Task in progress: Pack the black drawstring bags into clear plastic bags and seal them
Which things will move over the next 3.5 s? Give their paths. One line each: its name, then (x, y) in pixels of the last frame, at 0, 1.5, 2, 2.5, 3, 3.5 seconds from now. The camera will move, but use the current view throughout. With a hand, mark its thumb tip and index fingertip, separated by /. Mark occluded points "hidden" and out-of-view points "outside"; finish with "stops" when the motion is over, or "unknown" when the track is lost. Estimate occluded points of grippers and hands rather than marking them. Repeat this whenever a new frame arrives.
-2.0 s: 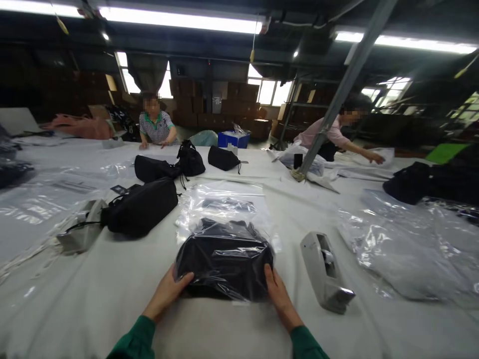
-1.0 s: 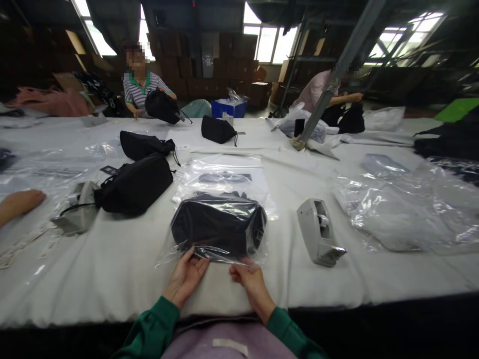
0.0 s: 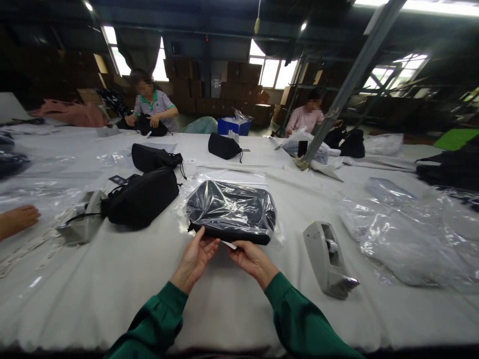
black drawstring bag: (231, 213) (228, 228) (228, 234) (228, 239) stops
clear plastic bag: (230, 215) (225, 237) (224, 245) (222, 257) (230, 273) (227, 273)
left hand: (205, 227)/(210, 231) (228, 261)/(228, 265) unknown
right hand: (232, 242)/(236, 235) (230, 258)/(232, 258) unknown

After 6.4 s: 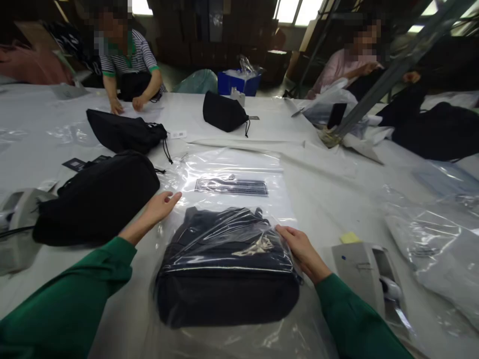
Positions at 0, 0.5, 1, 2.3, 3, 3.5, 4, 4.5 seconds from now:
black drawstring bag: (227, 271) (220, 277) (210, 287) (210, 336) stops
clear plastic bag: (228, 284) (219, 279) (216, 290) (209, 357) (224, 333) (221, 352) (216, 347) outside
left hand: (182, 197)/(175, 196) (197, 203)/(192, 206) (187, 201)/(184, 199) outside outside outside outside outside/(52, 335)
right hand: (275, 224)/(275, 232) (265, 214)/(264, 217) (283, 214)/(287, 212) outside outside outside outside outside

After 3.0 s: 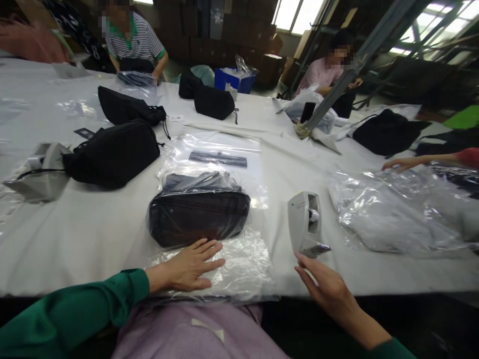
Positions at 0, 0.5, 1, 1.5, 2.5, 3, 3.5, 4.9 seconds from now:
black drawstring bag: (199, 212) (199, 212) (199, 212) (199, 212) (196, 211) (199, 205) (207, 193) (210, 201)
clear plastic bag: (208, 239) (206, 237) (202, 240) (201, 238) (193, 239) (204, 210) (211, 204) (214, 220)
left hand: (208, 282)/(224, 260) (191, 266)/(205, 253) (183, 282)/(196, 258) (141, 216)/(115, 191) (197, 309)/(196, 318) (200, 147)/(197, 150) (225, 170)/(220, 173) (192, 234)/(211, 216)
right hand: (295, 272)/(286, 258) (281, 269)/(264, 265) (222, 260)/(211, 250) (255, 233)/(254, 243) (202, 250)/(195, 228) (203, 195)/(204, 185) (209, 192)/(206, 189) (224, 254)/(221, 248)

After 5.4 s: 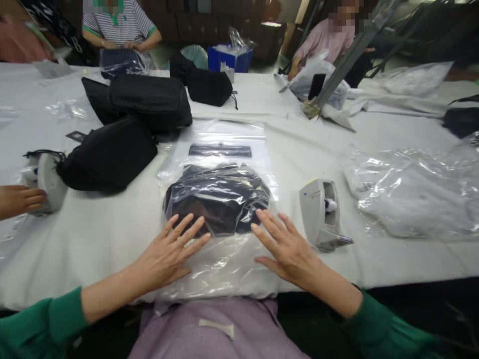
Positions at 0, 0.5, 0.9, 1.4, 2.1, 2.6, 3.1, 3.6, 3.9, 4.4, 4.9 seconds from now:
clear plastic bag: (217, 229) (215, 227) (213, 227) (214, 232) (216, 227) (216, 227) (217, 226) (219, 202) (220, 199) (221, 205) (220, 198)
left hand: (195, 265)/(209, 230) (203, 245)/(216, 234) (197, 254)/(212, 237) (211, 256)/(224, 240) (176, 279)/(189, 248) (176, 280)/(189, 273) (179, 273)/(194, 266) (177, 198)/(173, 205) (173, 198)/(170, 206) (174, 199)/(172, 207) (212, 201)/(208, 191)
right hand: (256, 246)/(250, 219) (244, 245)/(234, 237) (263, 278)/(255, 252) (280, 298)/(274, 297) (266, 298)/(250, 272) (261, 288)/(256, 277) (269, 248)/(265, 249) (262, 193)/(272, 203) (275, 189)/(285, 199) (272, 196)/(273, 179) (247, 186)/(245, 175)

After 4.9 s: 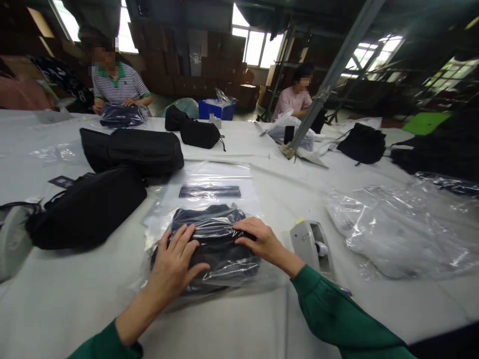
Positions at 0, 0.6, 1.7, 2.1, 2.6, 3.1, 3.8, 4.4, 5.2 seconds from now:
clear plastic bag: (208, 253) (206, 257) (206, 264) (214, 264) (202, 266) (200, 258) (200, 253) (198, 254) (202, 261)
strip of clear tape: hidden hidden (360, 312) (350, 320) (253, 310) (228, 227) hidden hidden hidden
left hand: (199, 260)/(195, 249) (197, 250)/(192, 252) (193, 252)/(187, 251) (194, 250)/(189, 253) (194, 249)/(188, 252) (193, 245)/(188, 249) (194, 242)/(191, 245) (165, 244)/(162, 249) (166, 253)/(164, 250)
right hand: (235, 240)/(232, 228) (237, 241)/(234, 223) (364, 314)/(358, 315) (349, 328)/(342, 332) (256, 314)/(261, 315) (230, 237)/(236, 238) (230, 227)/(234, 211) (221, 240)/(215, 223) (340, 283)/(334, 287)

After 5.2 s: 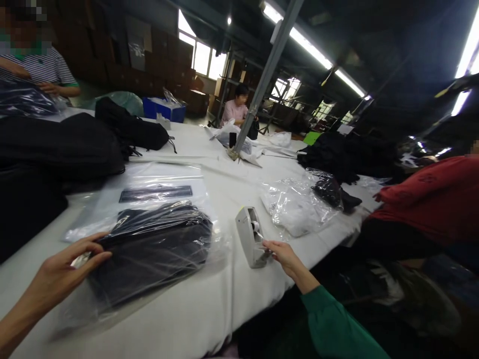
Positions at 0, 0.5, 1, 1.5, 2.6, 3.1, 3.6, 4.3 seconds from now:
black drawstring bag: (152, 251) (148, 252) (153, 249) (133, 259) (134, 252) (127, 246) (153, 239) (163, 242)
clear plastic bag: (152, 256) (148, 257) (151, 253) (132, 263) (132, 257) (124, 252) (149, 244) (160, 247)
strip of clear tape: (261, 240) (261, 256) (200, 251) (104, 242) (104, 231) hidden hidden hidden
left hand: (106, 257)/(102, 255) (107, 255)/(99, 256) (105, 247)/(97, 253) (104, 244)/(96, 250) (113, 248)/(111, 222) (115, 256)/(103, 218) (79, 266)/(86, 269) (106, 276)/(112, 275)
right hand: (263, 241)/(262, 247) (266, 262)/(267, 269) unknown

